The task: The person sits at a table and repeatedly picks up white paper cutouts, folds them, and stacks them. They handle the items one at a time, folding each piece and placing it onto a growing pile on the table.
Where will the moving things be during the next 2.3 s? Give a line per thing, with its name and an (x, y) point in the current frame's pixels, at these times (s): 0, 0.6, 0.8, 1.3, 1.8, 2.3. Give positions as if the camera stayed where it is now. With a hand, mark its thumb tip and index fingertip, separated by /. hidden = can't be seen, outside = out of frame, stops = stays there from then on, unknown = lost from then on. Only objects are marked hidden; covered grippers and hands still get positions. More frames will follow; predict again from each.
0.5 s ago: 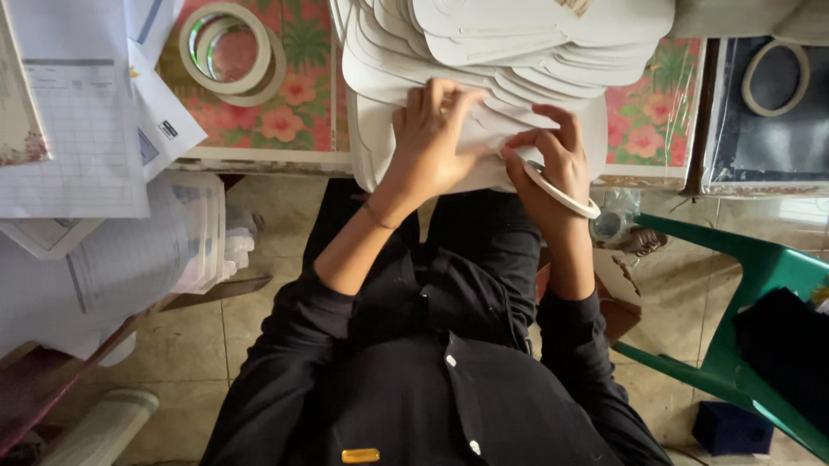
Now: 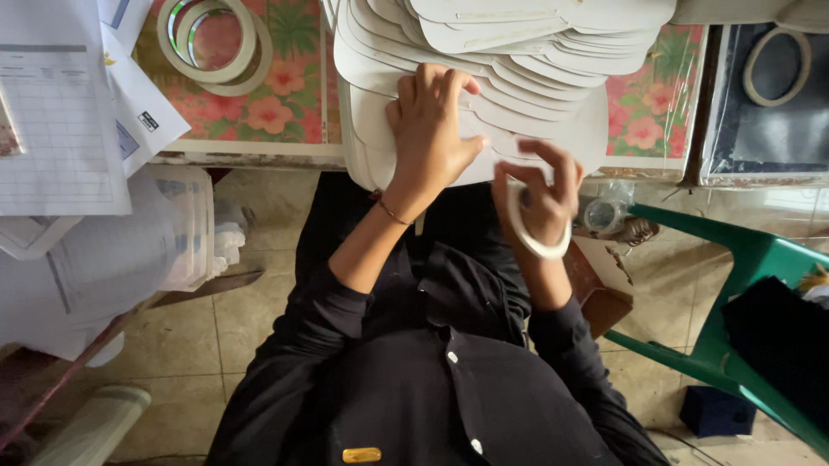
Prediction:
white tape roll: (538, 223) (480, 222) (530, 221) (568, 209) (557, 180) (540, 213)
left hand: (478, 140)/(469, 97) (407, 194)/(388, 125) (407, 192)/(394, 128) (500, 196)/(504, 130) (484, 135)/(484, 74) (481, 140)/(471, 84)
right hand: (502, 161)/(503, 169) (420, 180)/(429, 183) (463, 177)/(475, 167) (515, 156)/(531, 160) (511, 139)/(510, 137) (498, 150)/(504, 155)

